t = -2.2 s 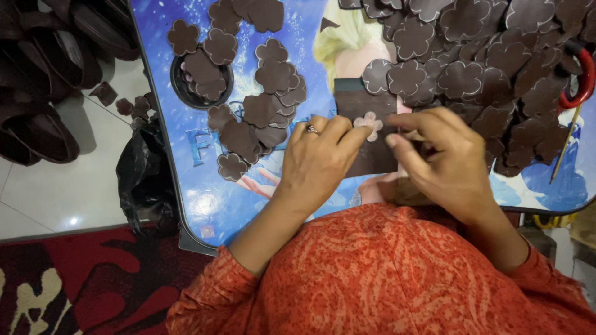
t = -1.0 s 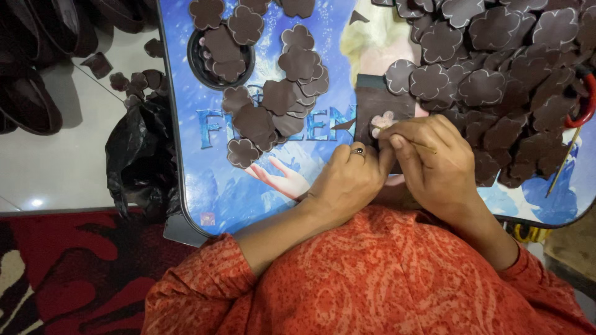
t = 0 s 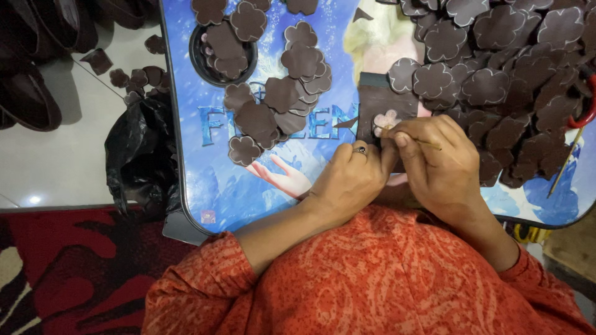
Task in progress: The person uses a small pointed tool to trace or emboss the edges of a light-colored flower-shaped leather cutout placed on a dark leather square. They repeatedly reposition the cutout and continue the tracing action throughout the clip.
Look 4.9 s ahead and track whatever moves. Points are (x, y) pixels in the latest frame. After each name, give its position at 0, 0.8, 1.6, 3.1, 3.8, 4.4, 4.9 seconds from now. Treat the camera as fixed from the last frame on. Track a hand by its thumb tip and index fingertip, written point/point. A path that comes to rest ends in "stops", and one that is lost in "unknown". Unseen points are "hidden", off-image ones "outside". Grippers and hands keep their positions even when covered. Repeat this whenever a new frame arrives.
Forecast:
thin yellow tracing pen: (421, 141) (432, 128) (421, 127) (446, 124) (444, 137) (445, 139) (435, 147)
brown leather flower cutout: (384, 116) (385, 114) (386, 111) (392, 107) (395, 111) (397, 119) (398, 120)
left hand: (397, 167)/(380, 139) (381, 162)/(377, 147) (384, 153)/(387, 127) (381, 148)/(390, 117) (380, 141)/(388, 120) (378, 129)/(395, 119) (377, 128)/(392, 119)
right hand: (397, 133)/(394, 131) (409, 114)/(406, 118) (401, 121)/(399, 119) (425, 115)/(424, 115) (423, 130)/(420, 129) (425, 130)/(426, 135) (414, 139)/(412, 139)

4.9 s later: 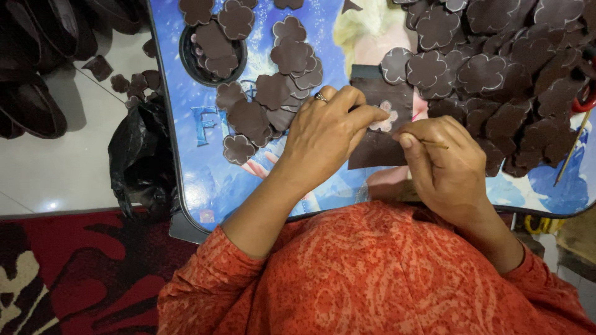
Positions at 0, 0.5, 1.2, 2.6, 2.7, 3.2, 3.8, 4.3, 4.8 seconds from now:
pale pink flower template: (385, 116) (385, 117) (384, 118) (369, 93) (374, 94) (406, 112) (415, 121) (415, 124) (441, 108)
thin yellow tracing pen: (426, 142) (428, 144) (422, 144) (415, 107) (416, 104) (424, 112) (435, 120) (442, 124) (475, 112)
brown leather flower cutout: (387, 114) (387, 115) (387, 116) (391, 114) (394, 116) (562, 99) hidden hidden hidden
brown leather flower cutout: (292, 55) (292, 55) (292, 55) (292, 55) (292, 55) (292, 55) (292, 55) (302, 52) (393, 103)
left hand: (366, 124)/(382, 114) (365, 126)/(383, 114) (367, 125)/(383, 113) (368, 95)/(359, 84) (370, 98)/(363, 86) (395, 119)/(399, 103) (385, 103)/(380, 81) (313, 65)/(293, 30) (394, 124)/(391, 88)
right hand: (404, 134)/(403, 134) (403, 134)/(399, 135) (399, 134)/(399, 134) (393, 128)/(408, 99) (394, 128)/(410, 103) (587, 95)/outside (418, 130)/(423, 113) (421, 132)/(423, 116) (456, 110)/(454, 95)

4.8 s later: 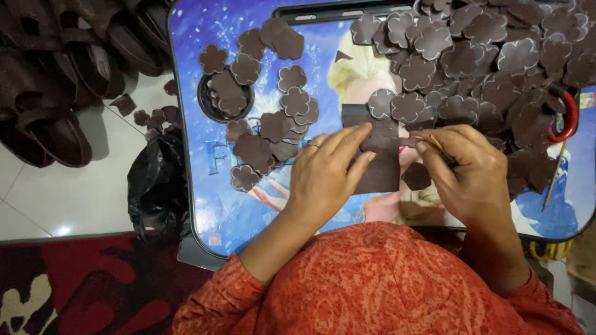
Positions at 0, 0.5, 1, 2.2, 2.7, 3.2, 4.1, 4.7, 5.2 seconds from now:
pale pink flower template: (411, 142) (378, 147) (372, 144) (375, 145) (375, 145) (377, 146) (373, 144) stops
thin yellow tracing pen: (439, 146) (409, 142) (392, 138) (406, 150) (400, 150) (399, 150) (400, 162) (403, 162) (403, 152)
left hand: (370, 156)/(365, 126) (364, 165)/(362, 138) (361, 164)/(356, 140) (363, 147)/(358, 144) (362, 147)/(357, 144) (364, 148)/(370, 139) (364, 176)/(367, 160) (391, 187)/(366, 167) (362, 179)/(368, 152)
right hand: (423, 144)/(420, 132) (391, 151)/(392, 135) (383, 145)/(378, 127) (393, 154)/(397, 136) (389, 155)/(390, 137) (402, 152)/(392, 135) (381, 155)/(377, 152) (382, 155)/(382, 152) (384, 144)/(384, 143)

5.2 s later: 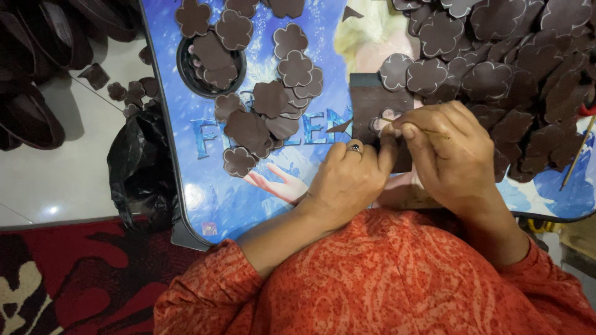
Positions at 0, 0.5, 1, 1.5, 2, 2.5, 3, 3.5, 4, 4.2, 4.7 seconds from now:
thin yellow tracing pen: (428, 132) (431, 131) (443, 127) (453, 129) (446, 140) (446, 147) (439, 151) (448, 143) (451, 138) (449, 140) (437, 148)
brown leather flower cutout: (384, 116) (384, 117) (386, 117) (394, 115) (394, 116) (395, 118) (395, 120) stops
left hand: (375, 162)/(383, 131) (377, 161)/(384, 131) (377, 158)/(385, 131) (382, 151)/(387, 128) (381, 155)/(389, 129) (376, 148)/(391, 123) (375, 148)/(389, 127) (376, 146)/(389, 125) (376, 145)/(388, 126) (375, 145)/(390, 124) (379, 139)/(389, 127)
right hand: (405, 123)/(406, 121) (408, 123)/(409, 121) (421, 115)/(419, 118) (432, 118)/(433, 120) (422, 126)/(425, 128) (423, 136)/(425, 138) (414, 142)/(416, 142) (427, 134)/(426, 141) (428, 127)/(427, 133) (428, 131)/(428, 134) (414, 138)/(415, 142)

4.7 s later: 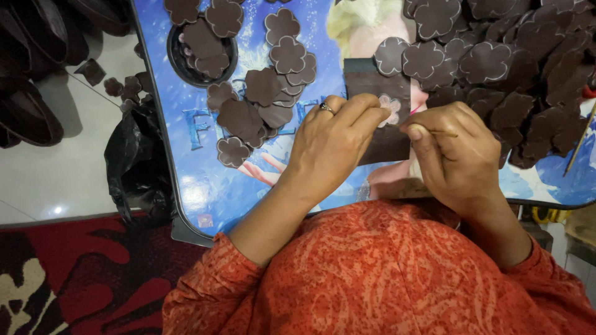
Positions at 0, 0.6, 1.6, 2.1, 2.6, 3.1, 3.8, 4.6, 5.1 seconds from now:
pale pink flower template: (388, 110) (391, 109) (387, 109) (387, 109) (386, 110) (387, 110) (370, 90) (402, 113) (388, 119)
thin yellow tracing pen: (435, 133) (424, 140) (419, 137) (418, 137) (411, 143) (496, 130) (411, 102) (457, 88) (406, 120)
brown leather flower cutout: (391, 108) (393, 107) (389, 108) (388, 107) (388, 108) (389, 110) (386, 106) (459, 92) (523, 41)
left hand: (373, 125)/(384, 112) (366, 127)/(385, 109) (375, 118)/(382, 112) (372, 117)/(380, 111) (371, 118)/(379, 112) (376, 114)/(385, 98) (366, 94)/(363, 79) (389, 120)/(389, 106) (306, 66)/(274, 27)
right hand: (410, 123)/(411, 127) (400, 131)/(400, 131) (394, 128)/(397, 125) (394, 127)/(396, 128) (389, 133)/(392, 127) (476, 115)/(459, 130) (392, 123)/(407, 92) (457, 109)/(477, 81) (394, 127)/(401, 107)

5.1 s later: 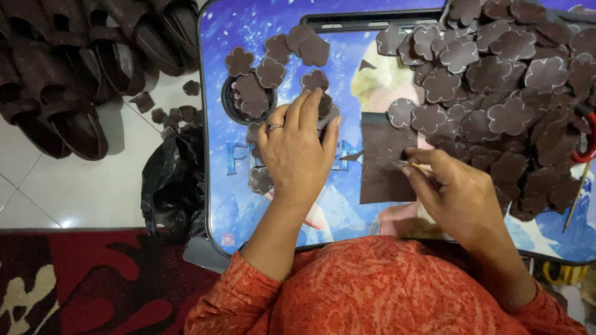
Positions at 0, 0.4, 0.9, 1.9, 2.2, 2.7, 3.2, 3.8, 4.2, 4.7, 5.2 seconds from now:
pale pink flower template: (402, 166) (405, 167) (425, 152) (391, 150) stops
thin yellow tracing pen: (417, 167) (424, 169) (462, 157) (417, 136) (412, 137) (438, 150) (418, 161) (419, 160) (417, 159) (417, 159) (457, 150)
brown leather flower cutout: (318, 103) (349, 122) (388, 145) (381, 142) (381, 141) (388, 144) stops
left hand: (338, 118)/(316, 89) (341, 119)/(339, 110) (384, 160)/(385, 134) (380, 163)/(376, 139) (375, 159)/(375, 140) (380, 156)/(375, 146) (380, 154)/(376, 145) (380, 155)/(376, 146) (380, 154)/(375, 145) (383, 159)/(390, 146) (380, 174)/(390, 148)
right hand: (407, 172)/(414, 157) (412, 172)/(411, 160) (437, 154)/(440, 144) (402, 146)/(402, 133) (399, 144)/(400, 132) (418, 154)/(422, 144) (405, 161)/(411, 150) (405, 159)/(410, 149) (405, 158)/(409, 148) (404, 159)/(411, 149) (458, 145)/(442, 147)

